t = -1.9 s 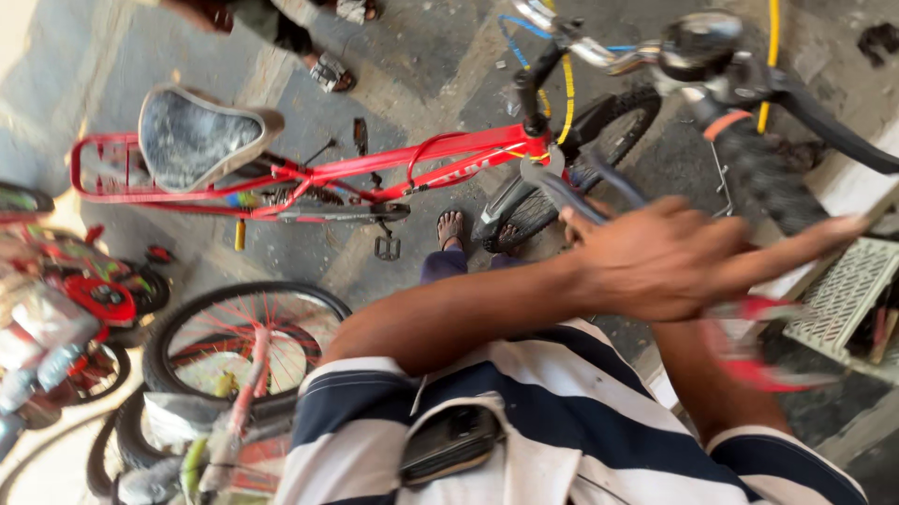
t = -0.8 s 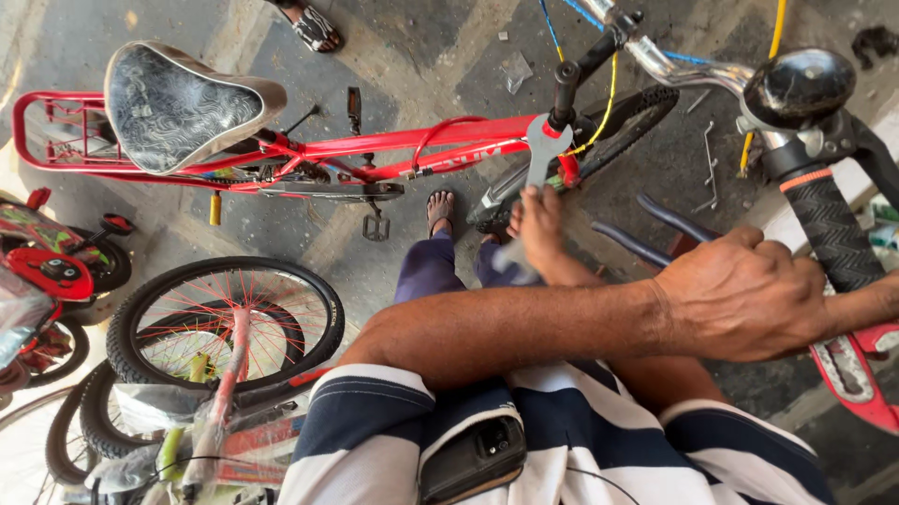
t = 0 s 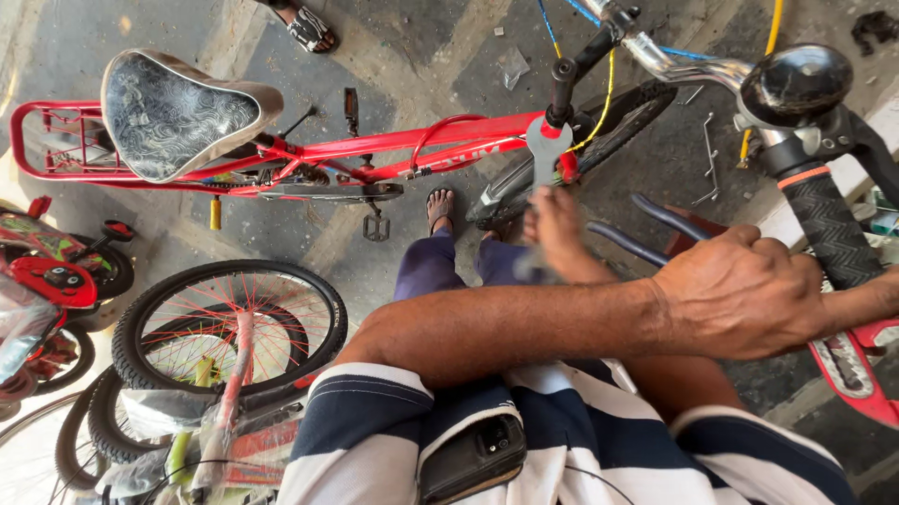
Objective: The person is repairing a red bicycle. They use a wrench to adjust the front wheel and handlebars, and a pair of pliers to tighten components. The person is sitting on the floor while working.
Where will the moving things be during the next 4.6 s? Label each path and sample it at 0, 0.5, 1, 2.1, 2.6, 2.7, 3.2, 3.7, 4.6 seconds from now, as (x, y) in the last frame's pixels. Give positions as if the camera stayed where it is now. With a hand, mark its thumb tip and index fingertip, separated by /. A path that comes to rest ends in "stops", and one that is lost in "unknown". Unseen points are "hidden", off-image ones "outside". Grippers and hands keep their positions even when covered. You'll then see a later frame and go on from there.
red bicycle: (386, 142) (388, 143) (390, 141) (398, 153) (428, 161) (436, 174) (450, 162) (386, 133) (389, 140)
large silver open-end wrench: (541, 194) (530, 181) (600, 168) (539, 193) (611, 234) (638, 249) (807, 346) (680, 387) (546, 275)
red pliers with blue handles: (815, 334) (820, 343) (823, 337) (821, 326) (738, 338) (769, 339) (531, 76) (556, 90) (495, 159)
left hand: (825, 308)/outside (823, 304)/outside (826, 305)/outside (829, 301)/outside (750, 322)/(840, 300) (784, 325)/(888, 289) (551, 96)/(539, 65) (558, 100)/(566, 75) (527, 134)/(531, 152)
right hand: (541, 187)/(537, 195) (527, 170)/(522, 177) (595, 163)/(589, 181) (545, 174)/(532, 187) (654, 256)/(641, 253) (713, 282)/(690, 261) (827, 335)/(795, 297) (714, 370)/(719, 350) (534, 274)/(526, 261)

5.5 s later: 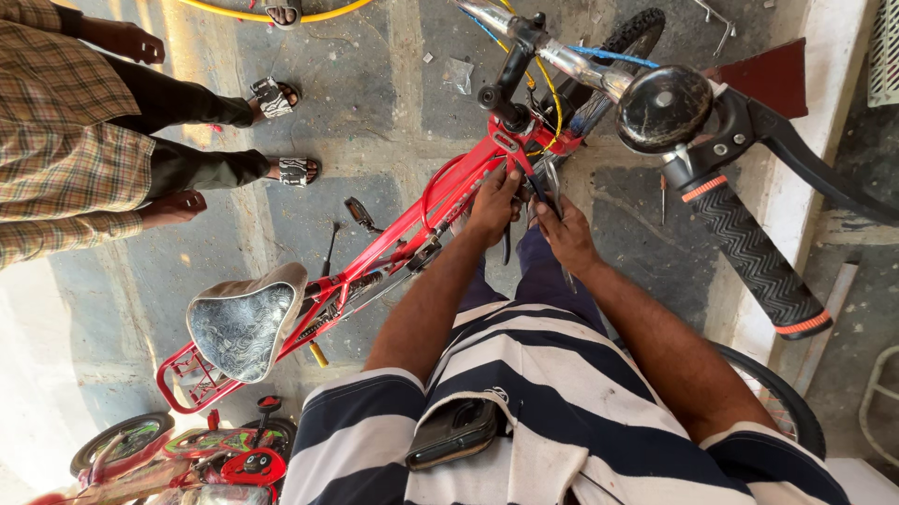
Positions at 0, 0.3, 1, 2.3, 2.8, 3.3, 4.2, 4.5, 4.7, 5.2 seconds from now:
red bicycle: (403, 224) (401, 222) (402, 220) (387, 227) (382, 228) (386, 227) stops
large silver open-end wrench: (559, 224) (559, 222) (566, 229) (580, 113) (571, 90) (596, 110) (631, 121) (631, 120) (598, 81) (596, 135)
red pliers with blue handles: (517, 166) (517, 164) (522, 159) (528, 163) (532, 158) (542, 159) (543, 159) (549, 157) stops
left hand: (517, 168)/(522, 178) (515, 168)/(521, 176) (516, 169)/(548, 170) (551, 176)/(555, 183) (562, 166)/(569, 172) (583, 163)/(582, 163) (555, 164)/(580, 162) (573, 152)/(585, 155) (578, 148)/(590, 153) (587, 150)/(590, 151)
right hand: (538, 202)/(531, 205) (536, 205)/(533, 208) (547, 204)/(543, 213) (561, 130)/(572, 127) (575, 103)/(594, 104) (567, 122)/(587, 127) (609, 137)/(631, 110) (619, 126)/(632, 125) (584, 97)/(615, 103) (559, 123)/(572, 131)

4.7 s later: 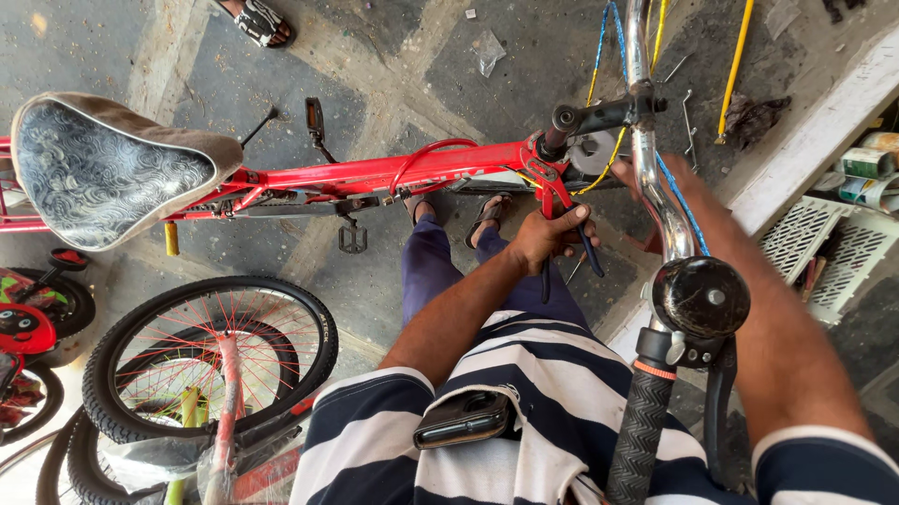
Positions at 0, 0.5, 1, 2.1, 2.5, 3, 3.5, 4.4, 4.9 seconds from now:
large silver open-end wrench: (629, 160) (602, 206) (663, 124) (636, 75) (640, 150) (637, 162) (650, 131) (641, 93) (644, 107)
right hand: (611, 166)/(627, 187) (581, 175)/(581, 187) (599, 138)/(613, 125) (599, 111)/(600, 103) (589, 147)/(603, 137) (595, 155)/(599, 154) (584, 131)/(589, 126) (604, 125)/(602, 116) (606, 131)/(611, 113)

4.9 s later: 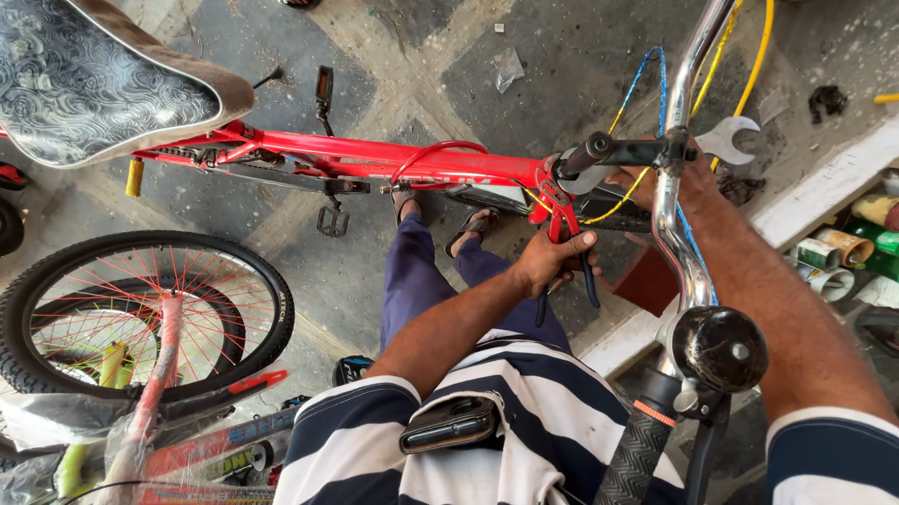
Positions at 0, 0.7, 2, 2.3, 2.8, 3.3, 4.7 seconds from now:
red bicycle: (375, 153) (377, 153) (426, 273) (423, 305) (387, 275) (363, 153) (363, 153)
large silver open-end wrench: (657, 157) (660, 183) (560, 392) (555, 393) (545, 331) (531, 244) (521, 262)
red pliers with blue handles: (560, 219) (558, 221) (553, 403) (535, 411) (539, 393) (506, 267) (459, 205)
left hand: (590, 235)/(588, 246) (573, 222)/(588, 247) outside outside outside (506, 296)/(513, 279) (463, 239)/(480, 208)
right hand: (616, 172)/(625, 156) (601, 197)/(614, 167) (555, 386)/(555, 382) (533, 397)/(530, 398) (546, 343)/(550, 336) (500, 252)/(515, 236) (519, 257)/(515, 263)

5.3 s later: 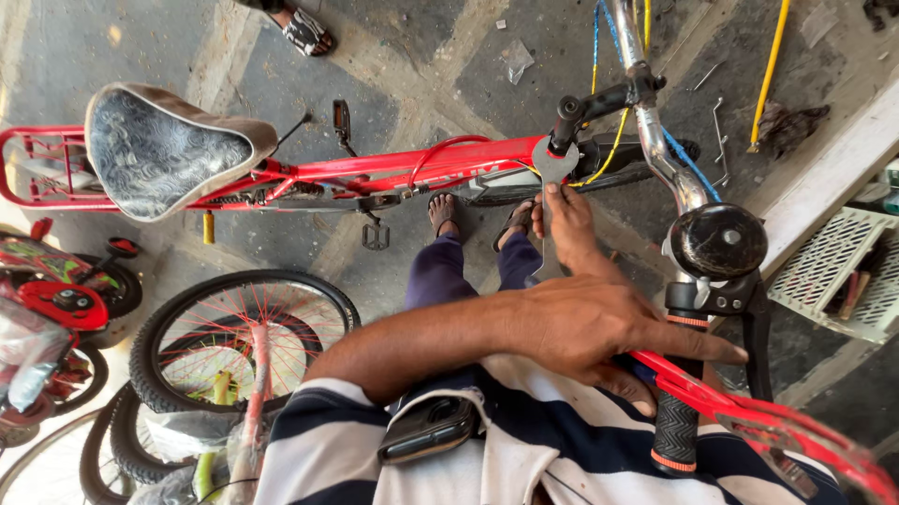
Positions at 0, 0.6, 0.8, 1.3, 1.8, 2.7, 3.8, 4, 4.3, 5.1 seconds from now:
red bicycle: (386, 163) (384, 164) (383, 166) (382, 168) (376, 169) (373, 172) (395, 187) (397, 190) (381, 191) (368, 161)
large silver open-end wrench: (549, 217) (570, 200) (586, 207) (506, 196) (560, 204) (505, 191) (568, 243) (572, 252) (667, 376) (535, 425)
red pliers with blue handles: (702, 397) (669, 381) (673, 377) (671, 379) (681, 376) (665, 377) (667, 400) (765, 398) (769, 359) (127, 78)
left hand: (647, 418)/(731, 349) (610, 412)/(685, 349) (613, 411)/(689, 348) (613, 418)/(689, 350) (615, 414)/(694, 347) (607, 417)/(690, 346) (585, 457)/(658, 378) (696, 457)/(768, 360) (710, 430)/(765, 337) (161, 127)/(133, 114)
right hand: (550, 186)/(537, 200) (554, 172)/(558, 189) (569, 174)/(570, 192) (527, 162)/(517, 170) (551, 173)/(549, 188) (530, 155)/(519, 164) (554, 232)/(550, 239) (548, 248)/(559, 266) (632, 302)/(636, 307) (511, 435)/(531, 354)

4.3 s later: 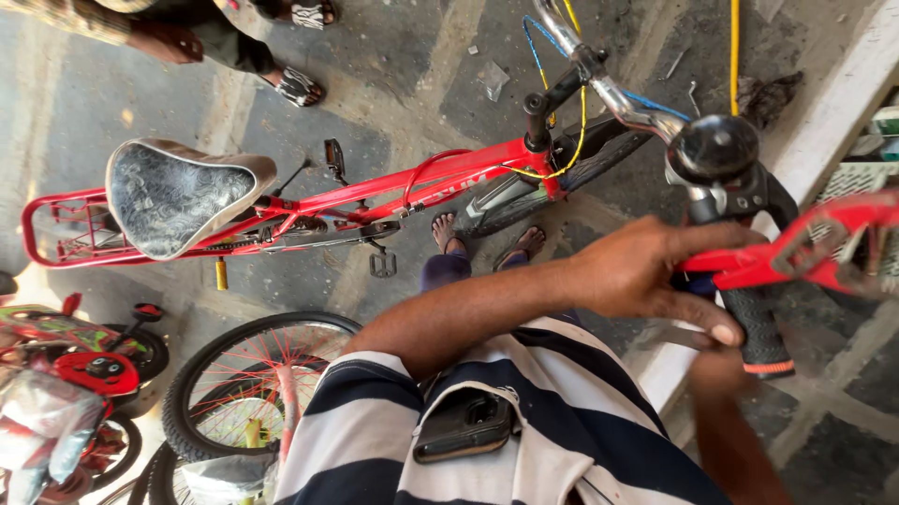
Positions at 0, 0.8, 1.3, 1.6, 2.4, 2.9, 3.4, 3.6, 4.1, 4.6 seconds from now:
red bicycle: (379, 185) (365, 197) (316, 201) (315, 219) (320, 227) (322, 231) (320, 227) (323, 225) stops
large silver open-end wrench: (691, 338) (558, 376) (528, 369) (715, 334) (549, 429) (642, 423) (625, 410) (712, 380) (572, 455) (652, 445)
red pliers with blue handles: (766, 262) (144, 132) (142, 140) (153, 178) (133, 186) (138, 186) (129, 188) (135, 190) stops
left hand: (725, 343)/(758, 244) (177, 172)/(151, 163) (168, 175)/(152, 157) (178, 209)/(160, 194) (159, 213)/(145, 197) (161, 217)/(140, 193) stops
right hand: (640, 271)/(646, 277) (536, 390)/(541, 306) (529, 338)/(522, 335) (830, 315)/(803, 299) (540, 406)/(537, 390) (636, 382)/(630, 368) (610, 398)/(585, 371) (783, 361)/(745, 354) (546, 428)/(540, 405) (642, 428)/(624, 408)

